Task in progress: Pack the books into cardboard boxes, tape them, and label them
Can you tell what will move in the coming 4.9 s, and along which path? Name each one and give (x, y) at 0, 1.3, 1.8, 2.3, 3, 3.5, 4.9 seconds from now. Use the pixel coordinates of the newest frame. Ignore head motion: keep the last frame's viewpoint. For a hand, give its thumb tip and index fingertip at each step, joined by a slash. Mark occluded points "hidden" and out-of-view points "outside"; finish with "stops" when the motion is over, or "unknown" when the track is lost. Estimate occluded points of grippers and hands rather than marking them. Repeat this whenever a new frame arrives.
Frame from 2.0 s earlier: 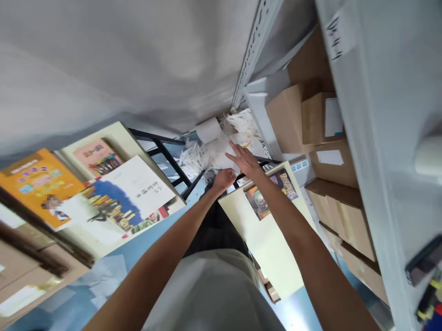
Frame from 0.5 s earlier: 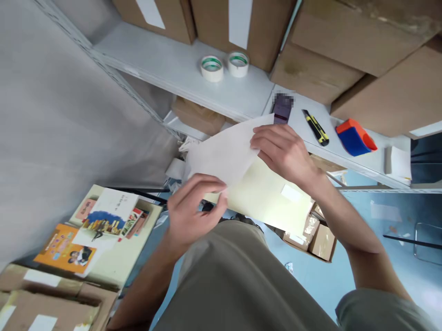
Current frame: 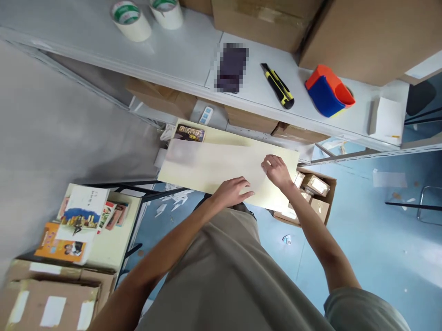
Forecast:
dark illustrated paperback book: (186, 145) (186, 145) (186, 145) (189, 149) (203, 130) (218, 161) (231, 172)
white translucent foam wrap sheet: (221, 165) (219, 167) (213, 165) (217, 168) (220, 171) hidden (251, 177)
left hand: (249, 188)/(248, 187) (188, 166)/(191, 159) (177, 149)/(181, 143) (185, 142)/(181, 138) (194, 128)/(192, 122) (209, 149)/(204, 147) (222, 165)/(220, 163)
right hand: (265, 164)/(261, 166) (209, 170)/(209, 173) (194, 172)/(191, 178) (192, 171)/(196, 180) (191, 166)/(194, 178) unknown

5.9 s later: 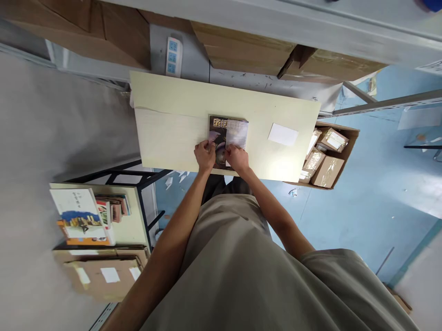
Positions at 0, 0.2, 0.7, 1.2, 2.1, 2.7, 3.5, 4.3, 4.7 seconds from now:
dark illustrated paperback book: (227, 143) (226, 142) (223, 142) (226, 143) (213, 143) (189, 142) (185, 141) (188, 141) (193, 139)
white translucent foam wrap sheet: (236, 136) (234, 137) (231, 136) (229, 142) (220, 138) (189, 142) (185, 141) (188, 141) (193, 139)
left hand: (213, 143)/(211, 141) (212, 143)/(208, 141) (220, 145)/(206, 143) (221, 140)/(212, 142) (228, 163)/(228, 146) (191, 160)/(191, 157) (184, 160)/(187, 171) (173, 140)/(172, 137) (179, 138)/(180, 134)

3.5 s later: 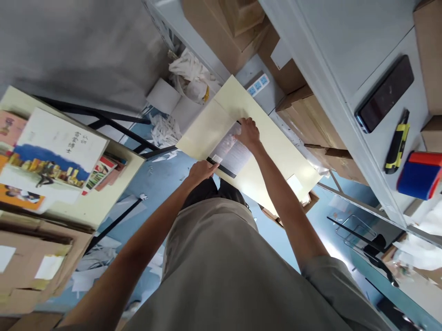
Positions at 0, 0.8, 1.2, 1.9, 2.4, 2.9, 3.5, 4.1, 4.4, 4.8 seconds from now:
dark illustrated paperback book: (231, 150) (233, 151) (241, 154) (265, 171) stops
white translucent foam wrap sheet: (231, 150) (233, 151) (241, 154) (265, 171) stops
yellow and black utility knife: (398, 143) (398, 143) (398, 143) (398, 143) (398, 143) (390, 134) (331, 165) (266, 172) (264, 159) (263, 156)
left hand: (219, 163)/(213, 172) (219, 142)/(219, 139) (229, 145)/(228, 141) (261, 171)/(258, 164) (286, 176)/(291, 163) (377, 162)/(404, 145) (260, 161)/(266, 150) (252, 165)/(261, 153) stops
right hand: (234, 136)/(240, 122) (241, 157)/(245, 160) (252, 159)/(256, 162) (271, 178)/(272, 175) (301, 182)/(305, 172) (383, 142)/(391, 130) (327, 178)/(328, 163) (264, 178)/(269, 170) (260, 164)/(266, 158) (260, 162)/(265, 153)

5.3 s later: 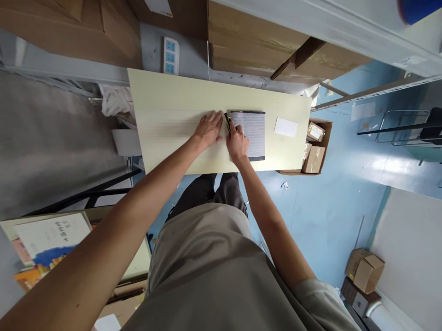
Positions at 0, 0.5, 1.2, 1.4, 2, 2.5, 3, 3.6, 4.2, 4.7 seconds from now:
dark illustrated paperback book: (248, 135) (248, 135) (248, 135) (248, 135) (248, 135) (248, 135) (248, 135) (245, 135) (246, 136) (278, 133)
white translucent foam wrap sheet: (248, 135) (248, 135) (248, 135) (248, 135) (248, 135) (248, 135) (248, 135) (245, 135) (246, 136) (278, 133)
yellow and black utility knife: (229, 125) (230, 136) (234, 167) (237, 167) (307, 103) outside outside stops
left hand: (226, 139)/(227, 116) (228, 140)/(227, 117) (228, 142)/(225, 115) (225, 140)/(224, 116) (269, 116)/(271, 114) outside (263, 90)/(264, 90) (232, 144)/(230, 140) (238, 142)/(233, 141) (257, 121)/(259, 135)
right hand: (229, 133)/(230, 121) (230, 144)/(230, 131) (237, 173)/(231, 171) (243, 174)/(237, 172) (308, 118)/(306, 98) outside (337, 21)/(325, 9) (259, 137)/(260, 138) (248, 135)/(250, 136) (291, 136)/(281, 135)

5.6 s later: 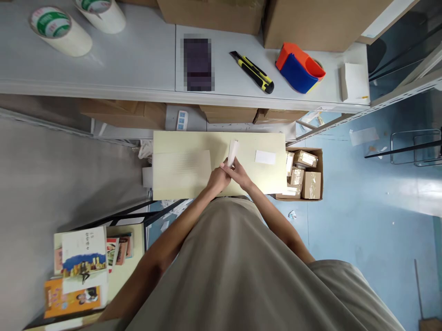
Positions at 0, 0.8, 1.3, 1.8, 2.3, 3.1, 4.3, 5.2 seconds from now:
dark illustrated paperback book: (233, 156) (222, 160) (224, 159) (229, 166) (237, 168) (211, 170) (170, 154) (174, 155)
white translucent foam wrap sheet: (233, 154) (224, 160) (226, 159) (229, 164) (237, 166) (211, 170) (170, 154) (173, 155)
left hand: (233, 173)/(234, 162) (197, 157)/(197, 148) (204, 162)/(206, 155) (237, 176)/(230, 161) (245, 177)/(238, 163) (199, 175)/(202, 168) unknown

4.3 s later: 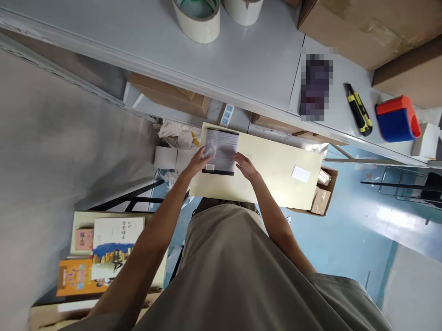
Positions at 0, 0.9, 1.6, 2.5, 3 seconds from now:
right hand: (233, 156)/(234, 151) (272, 188)/(260, 183) (226, 249)/(218, 239) (135, 329)/(136, 321) outside/(122, 328)

